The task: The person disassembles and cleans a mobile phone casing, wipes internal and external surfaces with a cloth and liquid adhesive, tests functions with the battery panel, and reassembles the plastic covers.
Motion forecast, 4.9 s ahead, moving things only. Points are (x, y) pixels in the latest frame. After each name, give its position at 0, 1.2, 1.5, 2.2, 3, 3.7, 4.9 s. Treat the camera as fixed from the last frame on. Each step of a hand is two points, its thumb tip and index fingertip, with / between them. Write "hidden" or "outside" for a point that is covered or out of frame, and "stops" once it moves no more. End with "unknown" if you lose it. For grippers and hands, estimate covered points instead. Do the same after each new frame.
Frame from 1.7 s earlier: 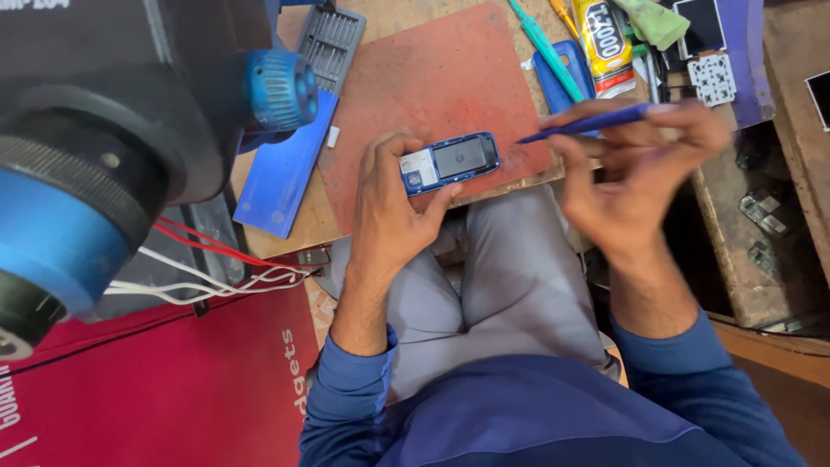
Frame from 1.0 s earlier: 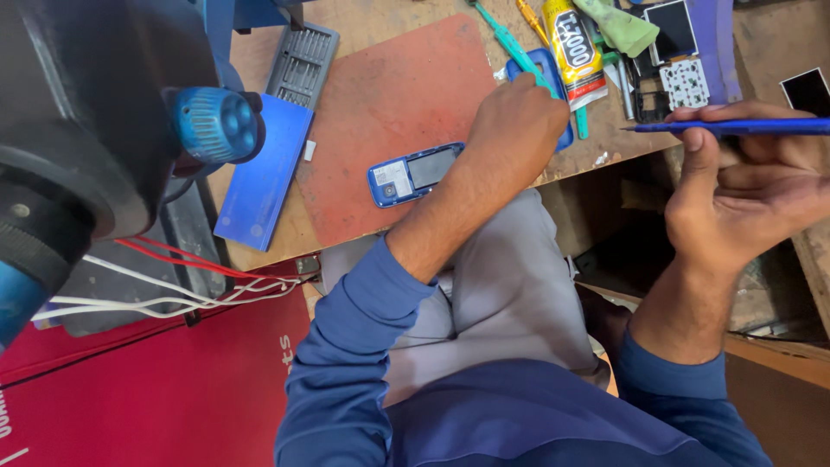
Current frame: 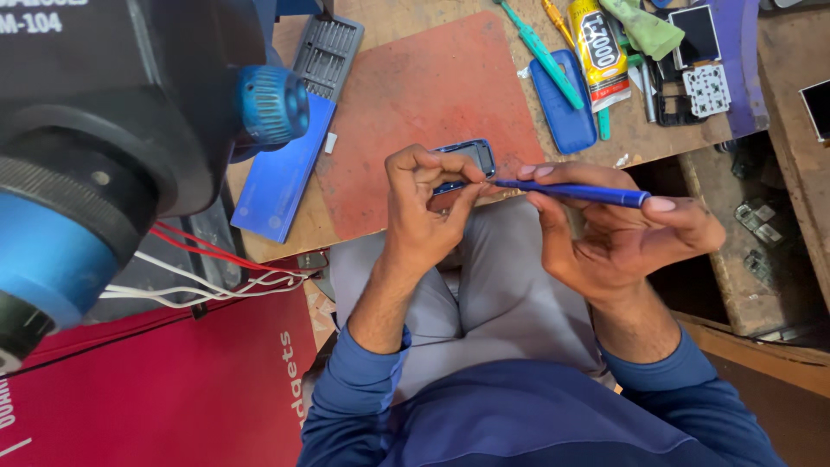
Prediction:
blue precision screwdriver: (573, 192) (518, 111) (510, 109) (544, 107) (580, 115) (589, 124) (564, 156)
left hand: (476, 184)/(436, 159) (467, 154)/(462, 104) (451, 159)/(462, 108) (482, 153)/(485, 128) (479, 140)/(478, 126) (476, 145)/(471, 135) (471, 154)/(423, 138)
right hand: (540, 188)/(627, 190) (514, 129)/(551, 90) (508, 127)/(539, 88) (532, 128)/(597, 95) (550, 126)/(655, 105) (554, 127)/(667, 113) (534, 159)/(612, 147)

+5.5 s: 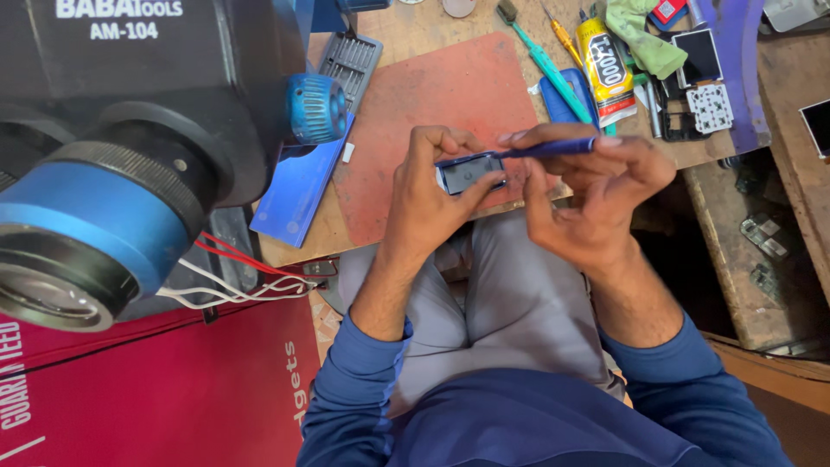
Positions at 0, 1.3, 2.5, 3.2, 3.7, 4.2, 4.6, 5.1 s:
blue precision screwdriver: (547, 148) (529, 125) (512, 124) (519, 127) (519, 126) (514, 124) (523, 121) (525, 120)
left hand: (496, 175)/(456, 146) (495, 197)/(490, 170) stops
right hand: (528, 160)/(596, 140) (514, 136)/(565, 98) (501, 148)/(539, 112) (496, 143)/(539, 110) (505, 143)/(541, 108) (505, 136)/(537, 106) (513, 134)/(549, 94) (498, 139)/(549, 95)

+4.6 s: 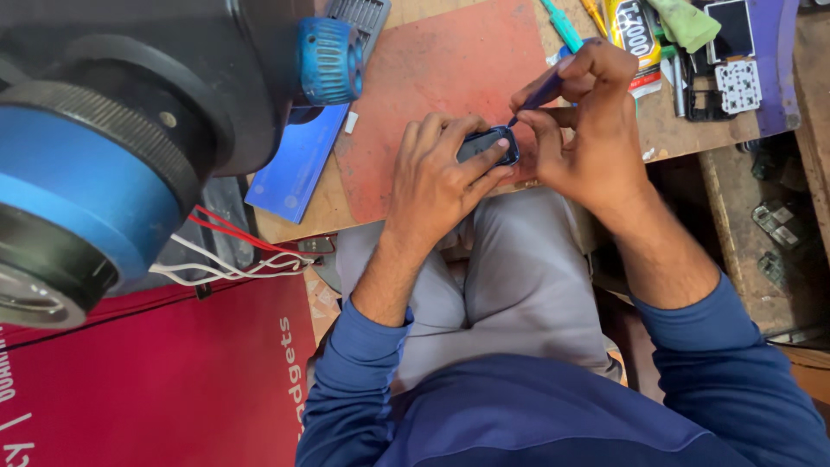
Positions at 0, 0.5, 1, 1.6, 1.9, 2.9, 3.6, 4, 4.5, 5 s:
blue keypad mobile phone: (475, 148) (474, 147) (464, 158) (470, 205) (473, 220) (458, 135) (457, 137) (457, 117) (439, 127) (453, 148)
blue precision screwdriver: (541, 93) (545, 91) (627, 89) (676, 117) (614, 162) (551, 49) (561, 79) stops
blue phone back cover: (581, 52) (581, 52) (581, 52) (581, 52) (581, 52) (581, 52) (581, 52) (606, 109) (579, 165) (512, 187)
left hand: (508, 176)/(503, 144) (505, 174)/(499, 146) (473, 184)/(444, 136) (453, 209)/(450, 200) (472, 228)/(451, 215) (451, 120)/(420, 95) (422, 164)/(398, 151) (485, 132)/(418, 98) (443, 126)/(446, 108) (470, 153)/(471, 123)
right hand: (528, 107)/(574, 63) (512, 113)/(573, 64) (572, 98)/(680, 83) (614, 135)/(744, 125) (572, 207)/(596, 145) (546, 64)/(560, 54) (606, 114)/(633, 111) (589, 119)/(625, 99) (535, 149)/(550, 139) (465, 225)/(473, 188)

